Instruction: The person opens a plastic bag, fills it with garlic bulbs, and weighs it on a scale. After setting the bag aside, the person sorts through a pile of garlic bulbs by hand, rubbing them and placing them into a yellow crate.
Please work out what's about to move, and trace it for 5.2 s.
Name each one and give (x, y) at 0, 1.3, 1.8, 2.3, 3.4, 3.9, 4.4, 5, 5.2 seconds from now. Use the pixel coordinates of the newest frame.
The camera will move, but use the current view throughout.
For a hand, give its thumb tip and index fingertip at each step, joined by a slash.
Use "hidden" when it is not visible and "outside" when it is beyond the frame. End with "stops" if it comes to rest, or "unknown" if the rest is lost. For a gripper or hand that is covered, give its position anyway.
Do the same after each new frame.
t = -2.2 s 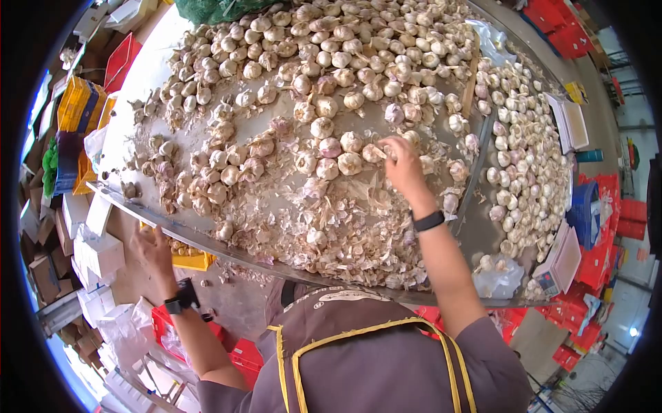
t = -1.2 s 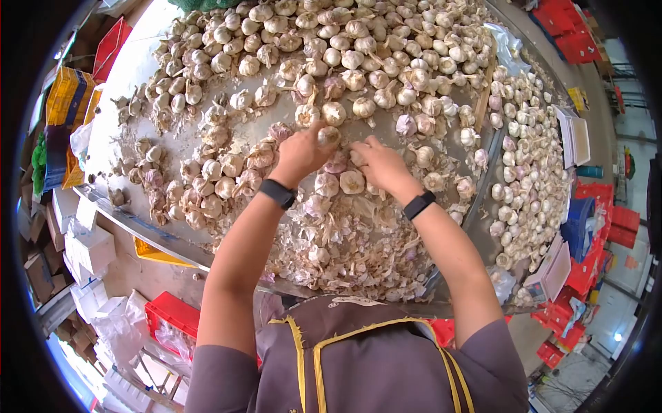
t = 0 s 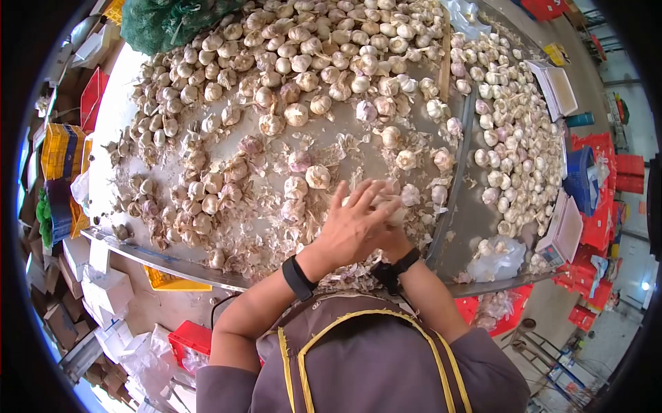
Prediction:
large white garlic bulb: (387, 204) (320, 195) (305, 174) hidden hidden hidden hidden hidden hidden
purple garlic bulb: (300, 161) hidden (240, 250) (256, 286) hidden hidden hidden hidden hidden
cream garlic bulb: (318, 177) (302, 189) (236, 220) (250, 256) hidden hidden hidden hidden hidden
white garlic bulb: hidden hidden hidden (179, 207) (179, 207) (160, 205) (142, 202) (141, 245) (143, 247)
white garlic bulb: hidden hidden hidden hidden hidden hidden (152, 219) (155, 264) (160, 264)
white garlic bulb: hidden hidden hidden hidden hidden (199, 189) (200, 179) (202, 209) (203, 229)
white garlic bulb: hidden hidden hidden hidden hidden hidden hidden (188, 194) (190, 209)
left hand: (381, 226)/(392, 194) (301, 199)/(299, 174) (221, 224)/(250, 211) (232, 265)/(259, 246) (209, 231)/(197, 221) (165, 205)/(162, 195) (146, 205)/(150, 188) (136, 253)/(147, 226) (140, 254)/(147, 226)
right hand: (401, 198)/(371, 190) (318, 210)/(325, 184) (297, 180)/(308, 161) (287, 234)/(270, 217) (513, 170)/(496, 145) (212, 188)/(200, 179) (198, 181)/(198, 173) (185, 184)/(188, 202) (193, 188)/(178, 216)

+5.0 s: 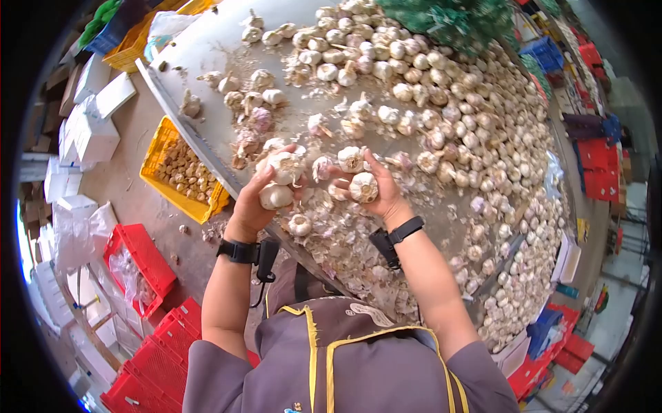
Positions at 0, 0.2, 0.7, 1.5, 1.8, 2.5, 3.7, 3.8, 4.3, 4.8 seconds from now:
white garlic bulb: (287, 165) (307, 176) hidden hidden hidden hidden hidden hidden hidden hidden
white garlic bulb: (276, 195) (300, 206) (401, 253) hidden hidden hidden hidden hidden hidden hidden
white garlic bulb: (363, 187) (370, 210) hidden hidden hidden hidden hidden hidden hidden hidden
white garlic bulb: (352, 159) (363, 181) (408, 230) hidden hidden hidden hidden hidden hidden hidden
small white garlic bulb: (273, 97) (273, 97) (273, 97) (273, 97) (273, 97) (273, 97) (273, 97) (273, 97) (290, 111) (308, 124)
left hand: (270, 166)/(293, 147) (297, 179)/(309, 152) (402, 274)/(411, 249) (424, 300)/(436, 282) (372, 316)/(360, 303) (345, 331)/(347, 318) (253, 139)/(248, 128) (253, 145)/(250, 132) (166, 140)/(158, 128) (190, 100)/(191, 94)
right hand: (365, 151)/(338, 162) (385, 169)/(341, 174) (429, 224)/(404, 223) (446, 252)/(423, 244) (378, 289)/(355, 275) (360, 302)/(337, 290) (277, 102)/(282, 90) (271, 98)/(281, 84) (286, 105)/(287, 103) (339, 106)/(300, 107)

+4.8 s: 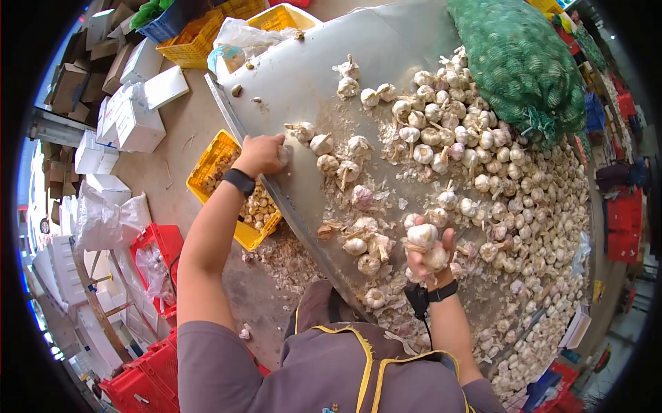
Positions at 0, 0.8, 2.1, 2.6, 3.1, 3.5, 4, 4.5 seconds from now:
cream garlic bulb: (322, 144) (322, 144) (322, 144) (328, 144) (443, 248) hidden hidden hidden
left hand: (277, 152)/(278, 144) (349, 151)/(360, 137) (274, 137)/(274, 134) (329, 153)/(328, 135) (432, 259)/(446, 233) (456, 348)/(482, 333) (435, 280)/(447, 262) (331, 197)/(332, 177)
right hand: (452, 227)/(418, 219) (428, 245)/(387, 235) (480, 260)/(448, 236) (481, 269)/(449, 248) (470, 273)/(436, 262) (480, 320)/(466, 309) (522, 378)/(528, 359) (432, 275)/(431, 266)

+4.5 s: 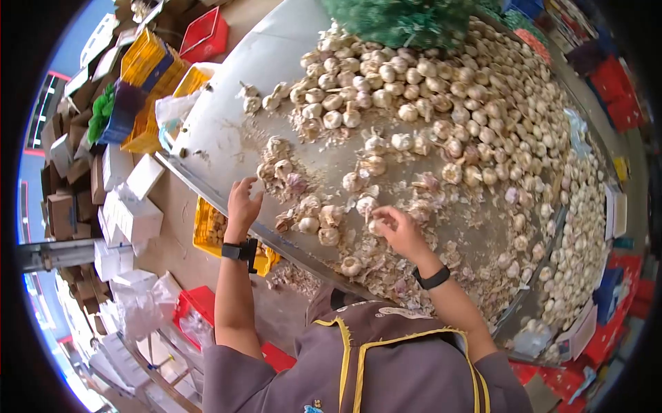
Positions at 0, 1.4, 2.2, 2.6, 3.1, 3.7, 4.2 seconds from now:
white garlic bulb: hidden hidden hidden (281, 237) (267, 277) (384, 251) (439, 265)
rough white garlic bulb: hidden hidden hidden (283, 213) (272, 248) (373, 228) (438, 241)
left hand: (264, 194)/(257, 179) (317, 198)/(316, 172) (311, 219)/(315, 194) (271, 214)/(294, 200) (250, 240)/(282, 236) (320, 240)/(314, 226) (245, 227)/(232, 217)
right hand: (379, 220)/(377, 212) (352, 176)/(318, 191) (474, 220)/(471, 205) (360, 216)/(351, 209) (340, 227)/(317, 216) (391, 221)/(363, 224) (454, 240)/(430, 231)

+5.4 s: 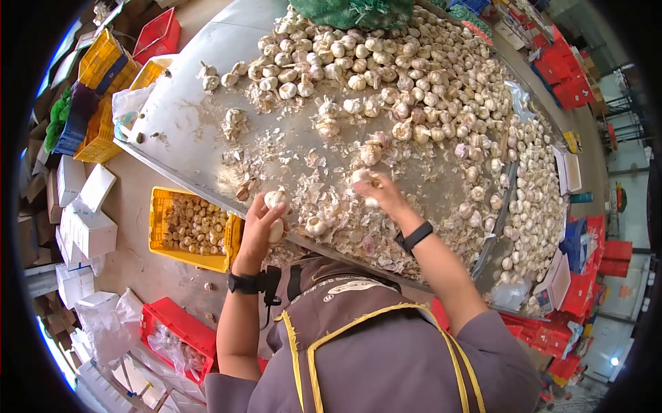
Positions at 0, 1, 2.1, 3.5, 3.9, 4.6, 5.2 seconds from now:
handful of garlic skins: hidden hidden (447, 256) (447, 256) (455, 265) (411, 232) (178, 219)
left hand: (286, 205)/(282, 195) (311, 229)/(303, 208) (414, 255)/(411, 240) (391, 248)/(372, 217) (438, 285)/(433, 263) (398, 235)/(402, 227) (178, 225)/(173, 216)
right hand: (359, 187)/(361, 177) (538, 260)/(533, 241) (457, 256)/(459, 238) (453, 284)/(468, 251) (434, 270)/(438, 249) (414, 239)/(404, 228) (325, 203)/(325, 188)

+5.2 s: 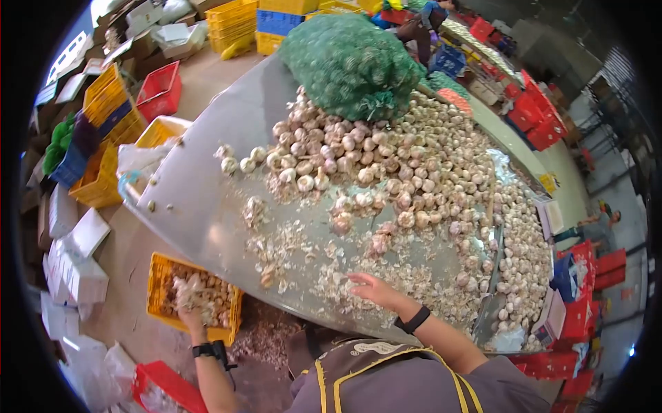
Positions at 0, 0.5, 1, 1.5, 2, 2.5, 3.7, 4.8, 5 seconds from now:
left hand: (194, 301)/(189, 292) (163, 277)/(145, 269) (308, 156)/(309, 146) (360, 173)/(362, 158) (360, 266)/(357, 248) (311, 276)/(313, 279) (343, 283)/(332, 261) (247, 148)/(233, 137) (291, 165)/(284, 148)
right hand: (352, 291)/(349, 277) (370, 283)/(372, 269) (377, 277)/(376, 267) (391, 282)/(391, 275) (366, 288)/(367, 277) (414, 193)/(416, 189) (342, 271)/(332, 267) (439, 164)/(442, 161) (435, 144)/(438, 141)

